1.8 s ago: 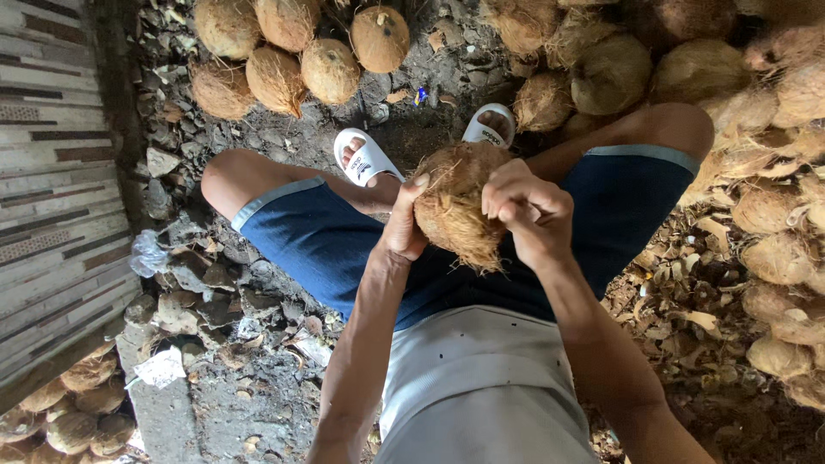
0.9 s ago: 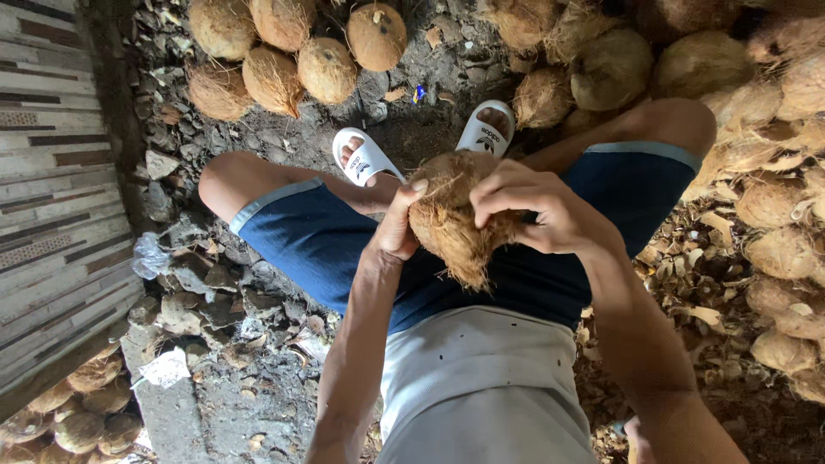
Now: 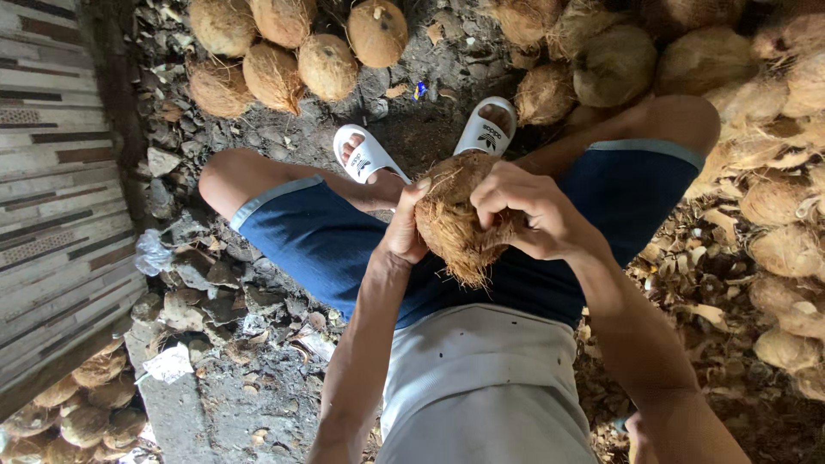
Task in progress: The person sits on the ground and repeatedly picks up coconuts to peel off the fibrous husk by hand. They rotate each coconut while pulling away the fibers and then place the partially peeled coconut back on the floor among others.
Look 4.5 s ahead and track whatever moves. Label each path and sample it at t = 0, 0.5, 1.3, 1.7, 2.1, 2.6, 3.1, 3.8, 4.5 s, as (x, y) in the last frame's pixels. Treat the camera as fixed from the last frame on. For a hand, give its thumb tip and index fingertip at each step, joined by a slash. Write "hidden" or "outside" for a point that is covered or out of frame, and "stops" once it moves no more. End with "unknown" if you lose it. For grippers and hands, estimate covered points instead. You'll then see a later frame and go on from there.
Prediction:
brown fibrous coconut: (464, 213) (462, 207) (458, 199) (463, 202) (455, 195) (461, 201) (454, 193) (469, 201) (432, 188)
left hand: (432, 176)/(455, 180) (428, 172)/(455, 178) (421, 164)/(452, 169) (424, 177)/(451, 175) (423, 176)/(448, 173) (421, 181)/(443, 172) (420, 175)/(449, 172) (424, 183)/(451, 175) (379, 165)/(405, 162)
right hand: (479, 251)/(483, 233) (479, 246)/(470, 229) (492, 227)/(470, 216) (509, 167)/(513, 181) (486, 200)/(473, 198) (584, 108)/(563, 168) (473, 213)/(463, 225) (614, 118)/(591, 171) (492, 135)/(479, 178)

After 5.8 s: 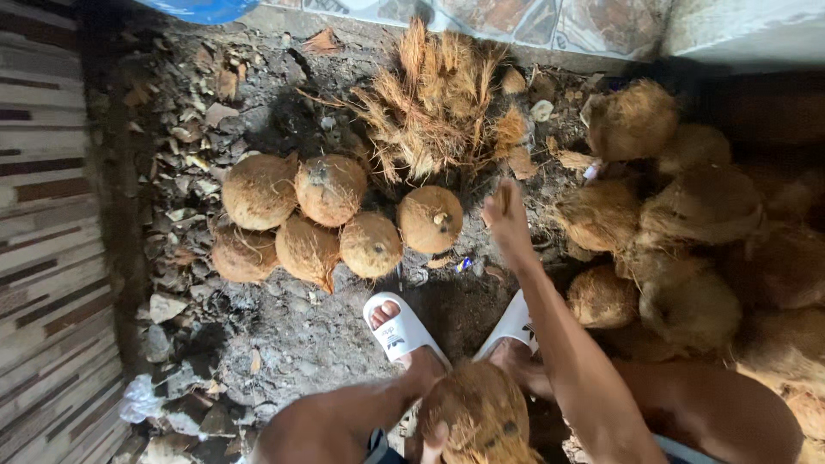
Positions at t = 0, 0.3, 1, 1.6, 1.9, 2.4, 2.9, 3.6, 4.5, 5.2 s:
brown fibrous coconut: hidden hidden hidden (491, 426) outside outside outside outside outside outside
right hand: (486, 208)/(505, 187) (480, 114)/(522, 92) (419, 154)/(469, 78) outside/(529, 382) outside/(538, 441) outside outside outside outside outside

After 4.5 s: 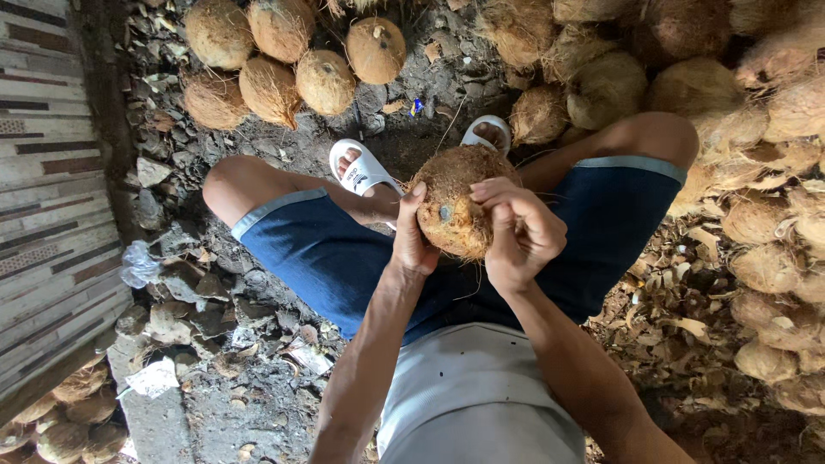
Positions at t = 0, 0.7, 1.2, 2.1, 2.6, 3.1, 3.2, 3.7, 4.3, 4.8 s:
brown fibrous coconut: (464, 201) (450, 192) (462, 192) (462, 182) (459, 177) (460, 176) (455, 177) (465, 181) stops
left hand: (426, 182)/(445, 184) (412, 176)/(432, 176) (427, 171)/(435, 166) (423, 172)/(438, 169) (410, 175)/(437, 165) (412, 174)/(437, 165) (408, 175)/(432, 169) (422, 180)/(444, 171) (419, 176)/(440, 171) (410, 171)/(444, 162)
right hand: (501, 204)/(485, 207) (483, 202)/(464, 200) (534, 179)/(505, 194) (540, 159)/(508, 180) (506, 168)/(481, 180) (539, 149)/(506, 164) (537, 161)/(500, 157) (566, 138)/(541, 198) (565, 161)/(526, 189) (590, 132)/(570, 186)

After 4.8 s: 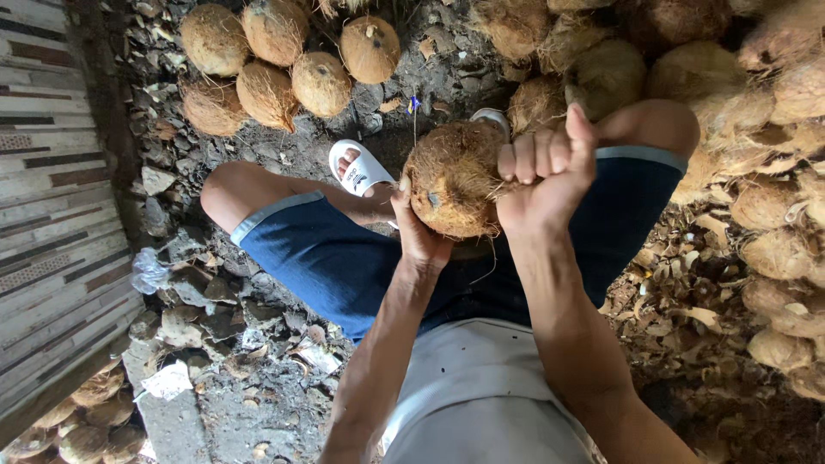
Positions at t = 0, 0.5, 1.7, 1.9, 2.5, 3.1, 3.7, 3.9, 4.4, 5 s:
brown fibrous coconut: (455, 179) (443, 175) (440, 188) (439, 187) (440, 191) (440, 190) (440, 207) stops
tuft of coconut husk fibers: hidden (503, 159) (483, 181) (489, 177) (508, 162) (541, 112) (536, 104) (533, 103) (536, 116) (553, 114)
left hand: (403, 171)/(439, 161) (389, 172)/(425, 158) (395, 170)/(419, 159) (401, 166)/(417, 154) (395, 169)/(423, 165) (391, 167)/(429, 164) (392, 178)/(424, 176) stops
right hand: (578, 126)/(561, 180) (478, 184)/(466, 130) (495, 213)/(458, 166) (478, 199)/(479, 213) (527, 176)/(488, 152) (551, 124)/(535, 147) (535, 134)/(513, 160) (530, 120)/(514, 138) (520, 149)/(494, 163) (538, 159)/(503, 158)

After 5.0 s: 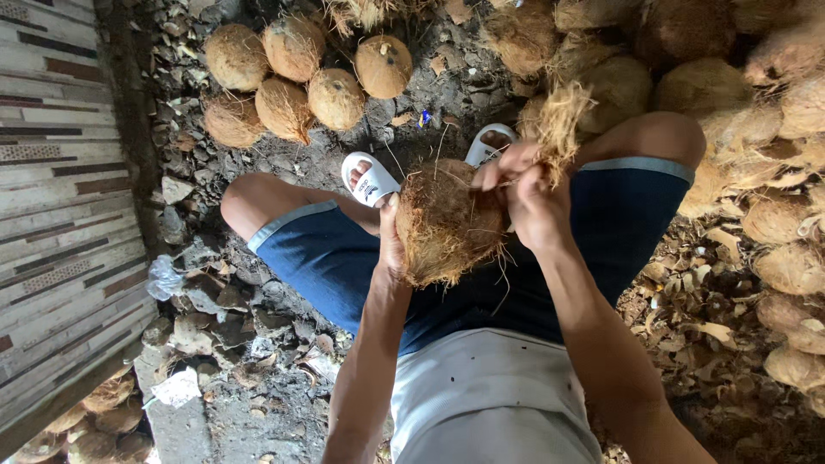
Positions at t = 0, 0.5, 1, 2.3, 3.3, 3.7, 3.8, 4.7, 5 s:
brown fibrous coconut: (450, 220) (446, 224) (430, 216) (441, 243) hidden hidden hidden (463, 219) (460, 227)
tuft of coconut husk fibers: (561, 125) (579, 146) (503, 109) (419, 36) hidden hidden hidden hidden hidden
left hand: (407, 190)/(431, 189) (405, 190)/(418, 195) (390, 191)/(416, 186) (405, 237)/(427, 235) unknown
right hand: (546, 168)/(512, 167) (574, 154)/(548, 168) (531, 127)/(516, 169) (428, 24)/(415, 35) (365, 4)/outside (404, 40)/(422, 19) (419, 69)/(427, 62) (496, 178)/(476, 161) (496, 180)/(468, 162)

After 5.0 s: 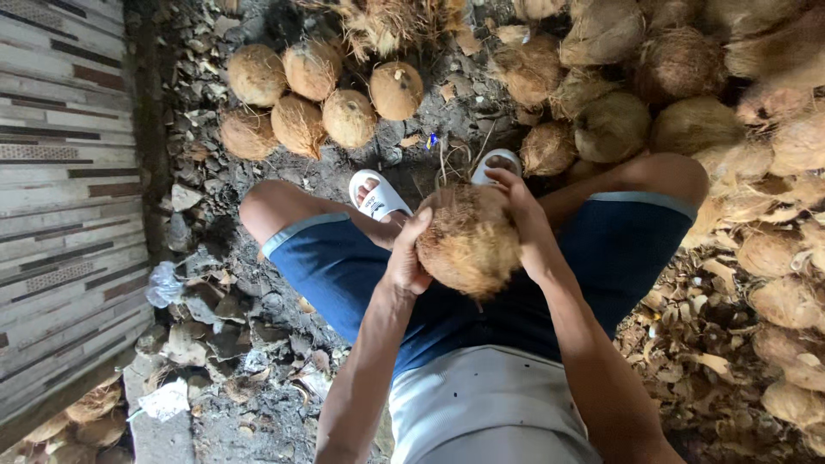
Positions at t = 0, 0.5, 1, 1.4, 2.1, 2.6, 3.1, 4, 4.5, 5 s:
brown fibrous coconut: (468, 238) (450, 227) (459, 237) (461, 233) (461, 239) (463, 239) (464, 231) (468, 221) (456, 222) (466, 224)
left hand: (430, 212)/(460, 201) (403, 205)/(428, 202) (421, 209)/(448, 209) (419, 205)/(442, 201) (423, 208)/(449, 209) (425, 208)/(452, 211) (422, 201)/(450, 202) (431, 202)/(444, 203) (424, 200)/(440, 200) (433, 213)/(441, 206)
right hand: (505, 194)/(477, 177) (467, 265)/(475, 222) (484, 233)/(475, 228) (472, 241)/(483, 220) (470, 259)/(486, 241) (471, 250)/(487, 238) (500, 214)/(494, 215) (525, 212)/(502, 232) (481, 266)/(472, 249) (520, 217)/(498, 239)

